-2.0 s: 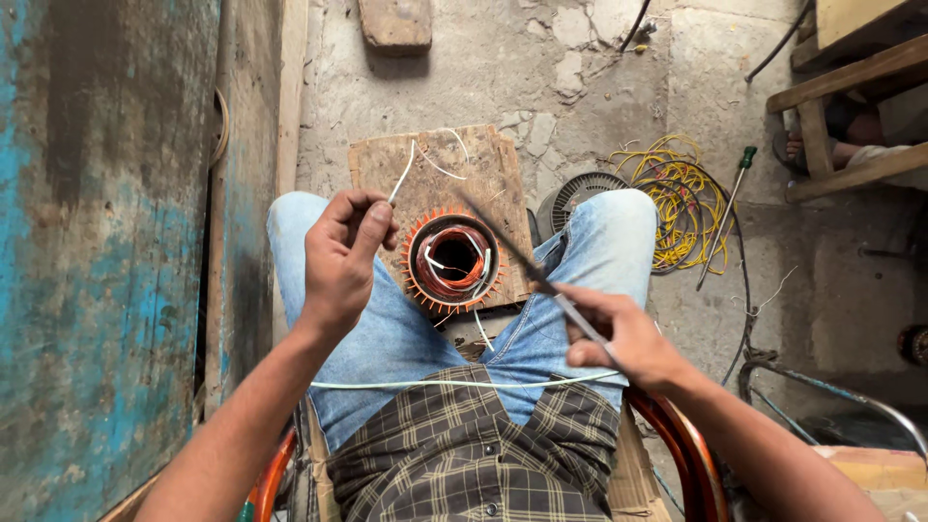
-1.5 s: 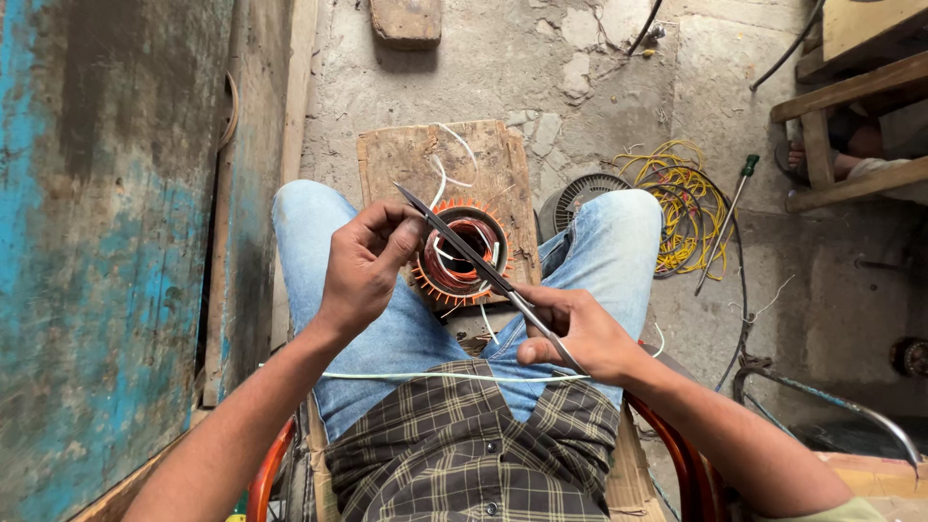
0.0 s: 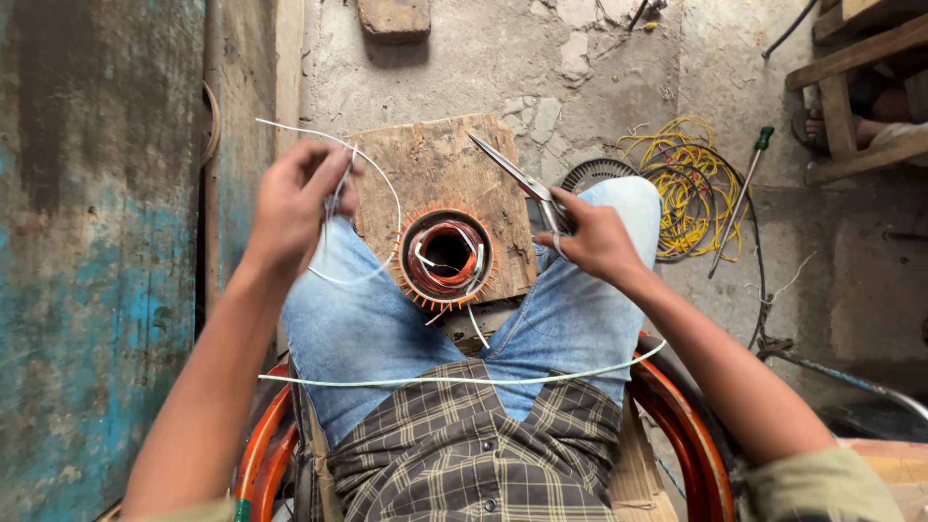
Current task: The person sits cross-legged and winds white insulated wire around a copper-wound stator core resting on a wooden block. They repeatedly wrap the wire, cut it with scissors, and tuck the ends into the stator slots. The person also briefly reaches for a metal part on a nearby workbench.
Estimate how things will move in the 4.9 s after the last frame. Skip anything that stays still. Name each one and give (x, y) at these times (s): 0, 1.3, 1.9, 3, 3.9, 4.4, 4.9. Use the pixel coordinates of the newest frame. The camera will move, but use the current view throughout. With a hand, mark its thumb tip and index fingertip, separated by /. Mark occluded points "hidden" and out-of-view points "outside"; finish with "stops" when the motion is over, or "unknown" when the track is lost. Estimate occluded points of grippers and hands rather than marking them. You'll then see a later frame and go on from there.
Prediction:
large metal scissors: (534, 188) (472, 168) stops
long white insulated wire: (396, 203) (357, 169) stops
short white wire sleeve piece: (342, 181) (401, 182) (540, 306) (543, 355) (475, 345) (494, 346) (496, 344)
left hand: (339, 158)/(346, 161) (394, 205)/(399, 193) (525, 312)/(537, 300) (515, 369)/(528, 353) (464, 363)/(462, 341) (472, 363)/(483, 339) (477, 369)/(491, 341)
right hand: (538, 243)/(555, 190) (495, 214)/(484, 182) (559, 301)/(551, 290) (557, 363)/(548, 339) (486, 370)/(475, 349) (509, 366)/(508, 346) (505, 363)/(506, 345)

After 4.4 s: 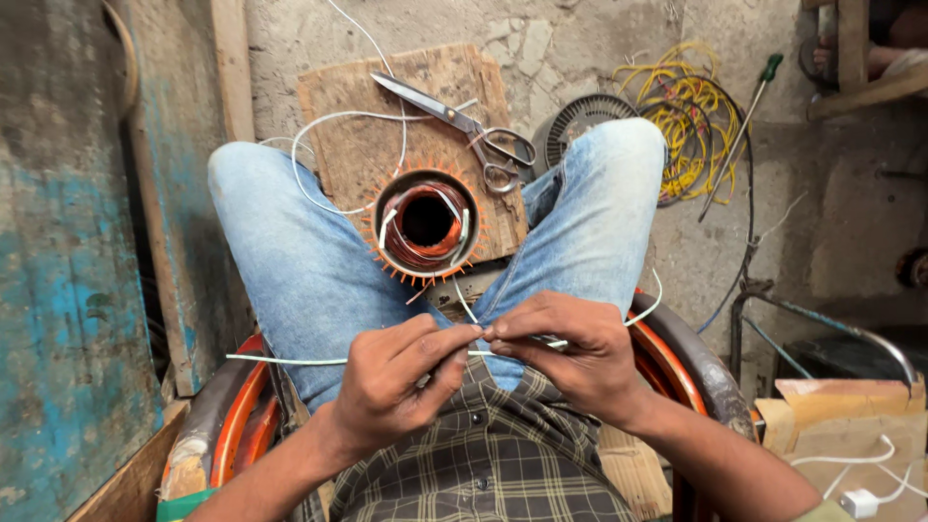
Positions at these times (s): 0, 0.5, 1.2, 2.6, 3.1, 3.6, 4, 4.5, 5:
short white wire sleeve piece: (484, 331) (487, 328) (585, 289) (498, 335) (485, 308) (458, 323) (464, 318) (471, 313) (560, 269)
right hand: (501, 349)/(500, 329) (496, 346)/(498, 328) (487, 342)/(479, 324) (502, 323)/(505, 300) (510, 314)/(511, 292) (480, 326)/(478, 306) (487, 315)/(478, 299) (472, 339)/(480, 320) (470, 323)/(469, 306)

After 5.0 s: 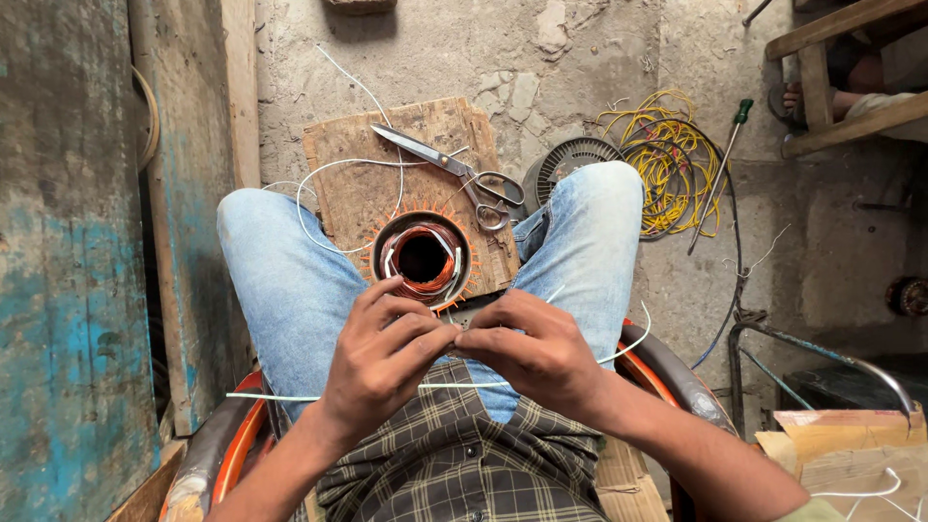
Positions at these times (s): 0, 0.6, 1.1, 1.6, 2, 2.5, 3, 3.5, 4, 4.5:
short white wire sleeve piece: (551, 297) (520, 320) (545, 286) (529, 262) (559, 269) (449, 304) (543, 281) (534, 269) (431, 292) (426, 285)
left hand: (445, 343)/(453, 322) (434, 317)/(431, 300) (419, 308)/(424, 287) (414, 308)/(426, 290) (426, 316)/(436, 296) (429, 318)/(434, 301) (427, 315)/(434, 297) (405, 307)/(411, 292) (426, 301)/(421, 290) (409, 298)/(413, 282)
right hand: (468, 351)/(467, 334) (469, 331)/(465, 318) (450, 320)/(456, 307) (448, 317)/(437, 301) (467, 317)/(452, 295) (455, 326)/(454, 309) (451, 317)/(442, 301) (455, 312)/(434, 292) (447, 307)/(434, 287) (441, 306)/(431, 285)

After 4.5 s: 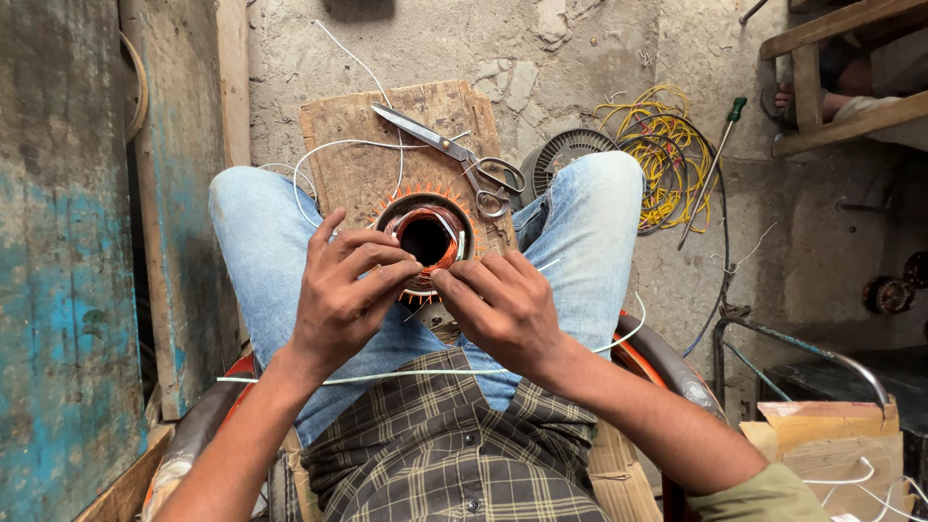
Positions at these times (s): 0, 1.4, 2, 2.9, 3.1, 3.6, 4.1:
short white wire sleeve piece: (431, 271) (536, 261) (424, 257) (423, 252) (422, 254) (536, 254) (538, 261)
left hand: (412, 284)/(417, 268) (410, 273)/(419, 255) (406, 263)/(414, 242) stops
right hand: (445, 293)/(436, 270) (443, 285)/(427, 253) (438, 269)/(434, 253) (430, 259)/(431, 251) (428, 267)/(430, 255) (433, 269)/(430, 249) (429, 263)/(428, 247)

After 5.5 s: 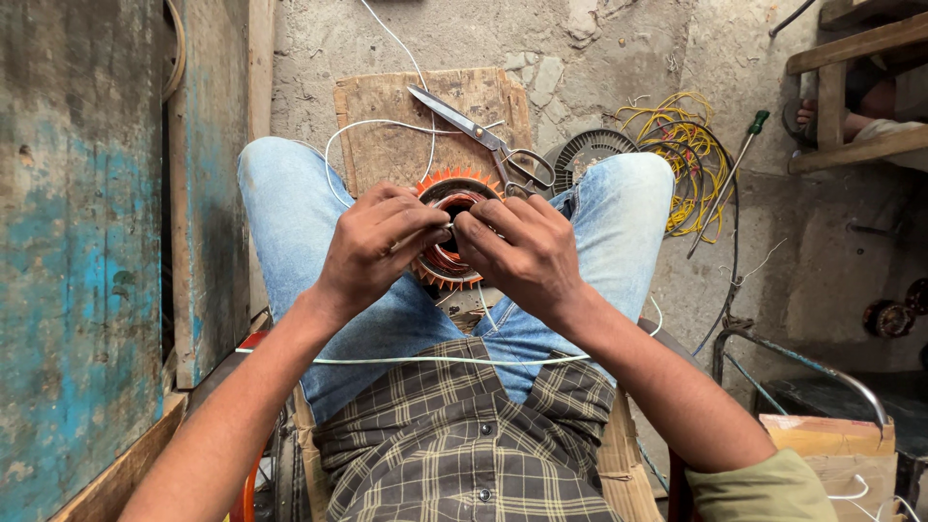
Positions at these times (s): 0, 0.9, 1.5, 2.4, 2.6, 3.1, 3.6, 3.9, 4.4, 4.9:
short white wire sleeve piece: (451, 226) (451, 231) (488, 251) (511, 258) (508, 285) (465, 328) (465, 300) (465, 304) (455, 297) (441, 250)
left hand: (440, 237)/(444, 216) (435, 239)/(445, 221) (442, 244)/(449, 223) (436, 239)/(440, 221) (441, 258)/(444, 235) (455, 296)/(468, 305) (449, 268)/(461, 277) (459, 292)/(476, 305) (438, 279)/(456, 298) (482, 361)/(499, 325)
right hand: (456, 233)/(461, 222) (463, 242)/(456, 227) (460, 244)/(465, 231) (577, 289)/(582, 268) (583, 331)/(586, 313) (518, 422)/(516, 411) (528, 428)/(528, 421) (531, 423)/(532, 417) (525, 419)/(528, 409) (543, 368)/(544, 350)

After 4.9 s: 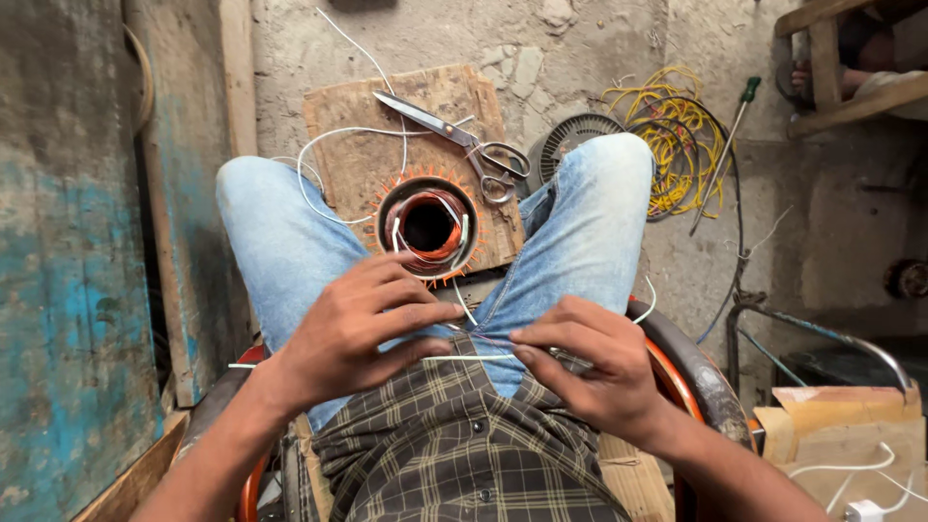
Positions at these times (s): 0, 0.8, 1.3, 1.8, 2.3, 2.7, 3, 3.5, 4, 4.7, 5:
short white wire sleeve piece: (400, 249) (372, 235) (366, 242) (382, 225) (393, 218) (394, 217) (393, 216) (395, 226) (429, 279) (399, 245) (412, 267)
left hand: (451, 356)/(463, 319) (363, 268)/(362, 248) (396, 298)/(397, 277) (409, 264)/(413, 245) (408, 267)/(425, 240) (422, 272)/(437, 252) (423, 272)/(437, 259) (445, 282)/(441, 267) (437, 294)/(466, 264) (428, 275)/(443, 256) (398, 281)/(415, 268)
right hand: (515, 358)/(512, 340) (428, 291)/(420, 273) (425, 249)/(425, 236) (471, 295)/(472, 285) (466, 296)/(469, 290) (457, 292)/(478, 279) (450, 299)/(468, 284) (452, 293)/(458, 295) (452, 316)/(457, 311) (473, 351)/(479, 351) (487, 370)/(492, 366)

